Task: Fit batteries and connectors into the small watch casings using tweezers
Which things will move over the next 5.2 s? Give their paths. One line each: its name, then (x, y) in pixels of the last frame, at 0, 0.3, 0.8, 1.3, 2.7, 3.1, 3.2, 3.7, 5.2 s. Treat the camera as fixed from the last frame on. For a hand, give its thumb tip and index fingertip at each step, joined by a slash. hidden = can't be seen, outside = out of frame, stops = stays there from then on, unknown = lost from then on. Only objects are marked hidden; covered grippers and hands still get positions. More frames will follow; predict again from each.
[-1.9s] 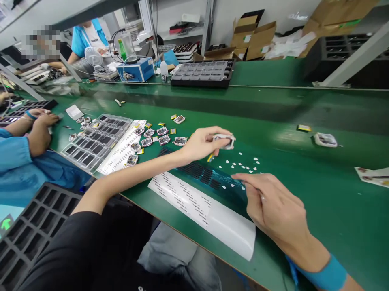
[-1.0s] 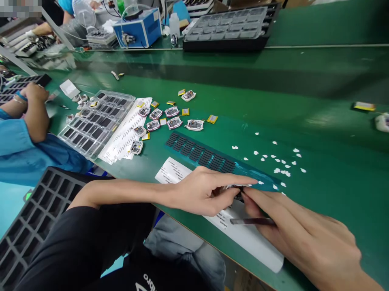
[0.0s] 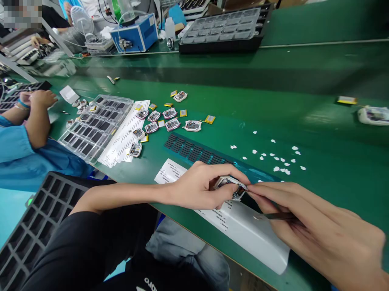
metal tweezers: (277, 216) (286, 216) (281, 203) (264, 221) (280, 197) (300, 202) (301, 195) (257, 204) (295, 186)
white watch casing with yellow battery: (230, 188) (234, 194) (232, 184) (231, 186) (242, 193) (236, 183) (236, 182) (237, 182) (243, 194)
left hand: (237, 187)/(247, 187) (241, 195)/(245, 188) (238, 185)/(245, 185) (239, 190)/(240, 184) (251, 195)/(251, 189) (236, 174)/(243, 179) (235, 174)/(244, 177) (237, 179)/(245, 180) (238, 212)/(252, 193)
right hand: (271, 192)/(250, 189) (258, 191)/(250, 183) (252, 190)/(249, 193) (263, 203)/(254, 181) (251, 185)/(253, 193) (312, 173)/(281, 200) (276, 181)/(264, 214) (242, 200)/(244, 231) (280, 176)/(266, 191)

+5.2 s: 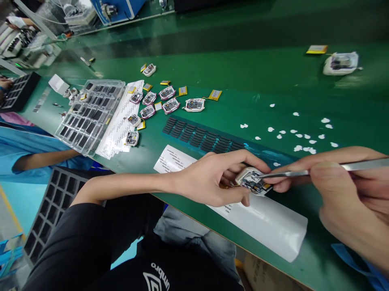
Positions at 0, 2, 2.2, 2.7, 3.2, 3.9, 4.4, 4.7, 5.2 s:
metal tweezers: (328, 170) hidden hidden (332, 164) (319, 195) (378, 174) (337, 202) (317, 215) (290, 234)
white watch casing with yellow battery: (254, 181) (252, 194) (260, 188) (252, 160) (249, 176) (253, 133) (244, 148) (229, 138) (237, 152)
left hand: (248, 201)/(266, 179) (249, 195)/(277, 192) (253, 188)/(277, 177) (251, 156)/(249, 158) (243, 171)/(247, 171) (238, 128)/(240, 130) (241, 150)/(240, 145) (237, 137)/(219, 138) (264, 161)/(220, 152)

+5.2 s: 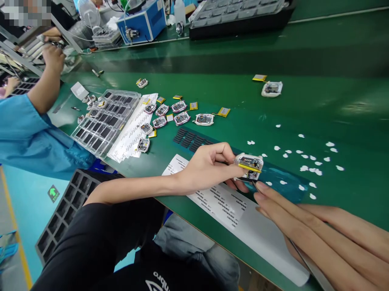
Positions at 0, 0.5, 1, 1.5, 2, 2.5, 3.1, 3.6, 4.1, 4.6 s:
metal tweezers: (298, 251) (290, 255) (290, 233) (293, 237) (323, 245) (339, 264) (363, 241) (332, 244) (269, 216) (299, 226)
white watch casing with yellow battery: (249, 167) (249, 169) (252, 164) (253, 164) (247, 143) (221, 110) (201, 85) stops
white watch casing with yellow battery: (272, 89) (272, 89) (272, 89) (272, 89) (272, 89) (272, 89) (284, 102) (281, 196) (256, 188) (262, 188)
left hand: (273, 177)/(230, 166) (271, 187)/(229, 168) (273, 174)/(261, 149) (267, 173)/(255, 153) (262, 156)/(242, 132) (218, 88)/(228, 79) (279, 101)/(264, 100) (281, 200)/(288, 183) (261, 191)/(273, 191) (285, 192)/(276, 184)
right hand: (285, 237)/(262, 206) (289, 241)/(255, 214) (286, 227)/(260, 199) (281, 231)/(259, 197) (290, 208)/(288, 194) (288, 202)/(301, 208) (314, 201)/(295, 196) (289, 196)/(300, 181) (274, 208)/(263, 200) (283, 204)/(280, 196)

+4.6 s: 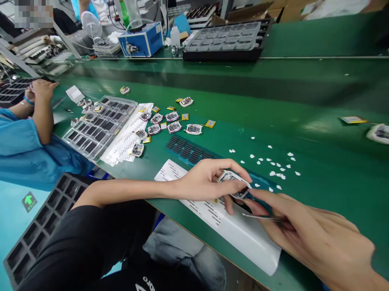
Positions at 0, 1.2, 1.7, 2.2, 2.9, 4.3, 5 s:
metal tweezers: (264, 217) hidden (280, 211) (283, 197) (267, 189) (281, 189) (270, 182)
white watch casing with yellow battery: (235, 184) (232, 189) (235, 192) (239, 193) (233, 177) (229, 178) (230, 179)
left hand: (253, 189)/(248, 183) (239, 197)/(244, 185) (241, 196)/(238, 192) (252, 204)/(249, 193) (237, 175)/(240, 171) (232, 176)/(236, 176) (232, 179)/(236, 179)

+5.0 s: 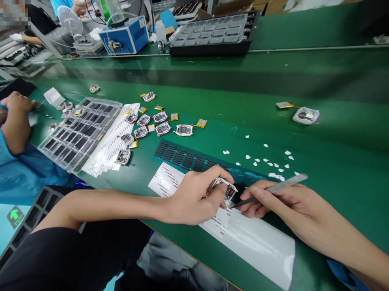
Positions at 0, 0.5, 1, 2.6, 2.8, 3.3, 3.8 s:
metal tweezers: (269, 191) (308, 184) (319, 198) (323, 198) (307, 190) (301, 191) (298, 193)
white watch casing with yellow battery: (223, 190) (227, 191) (241, 214) (244, 197) (234, 177) (236, 194) (236, 195)
small white printed label: (230, 208) (249, 204) (241, 210) hidden hidden hidden hidden
left hand: (227, 187)/(230, 186) (233, 193)/(237, 188) (241, 236)/(251, 215) (243, 196)/(253, 187) (240, 176)/(239, 174) (234, 193)/(236, 192) (232, 193)/(236, 192)
right hand: (249, 190)/(241, 210) (287, 179)/(267, 198) (282, 188)/(259, 209) (320, 186)/(285, 187) (273, 186)/(259, 195) (269, 189)/(254, 194) (262, 192)/(245, 190)

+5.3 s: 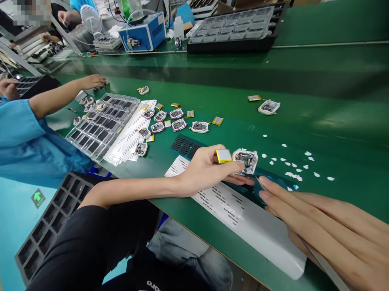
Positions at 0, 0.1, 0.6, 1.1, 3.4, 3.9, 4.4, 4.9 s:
metal tweezers: (301, 241) (305, 253) (292, 250) (292, 253) hidden hidden (316, 235) (325, 249)
white watch casing with yellow battery: (246, 162) (246, 164) (246, 166) (246, 168) (182, 93) stops
white watch casing with yellow battery: (269, 107) (269, 107) (269, 107) (269, 107) (269, 107) (269, 107) (269, 107) (235, 100)
left hand: (268, 166)/(229, 162) (268, 169)/(229, 165) (272, 174)/(229, 169) (277, 175)/(229, 170) unknown
right hand: (297, 241)/(269, 201) (298, 243)/(264, 201) (291, 239)/(255, 204) (288, 236)/(252, 206) unknown

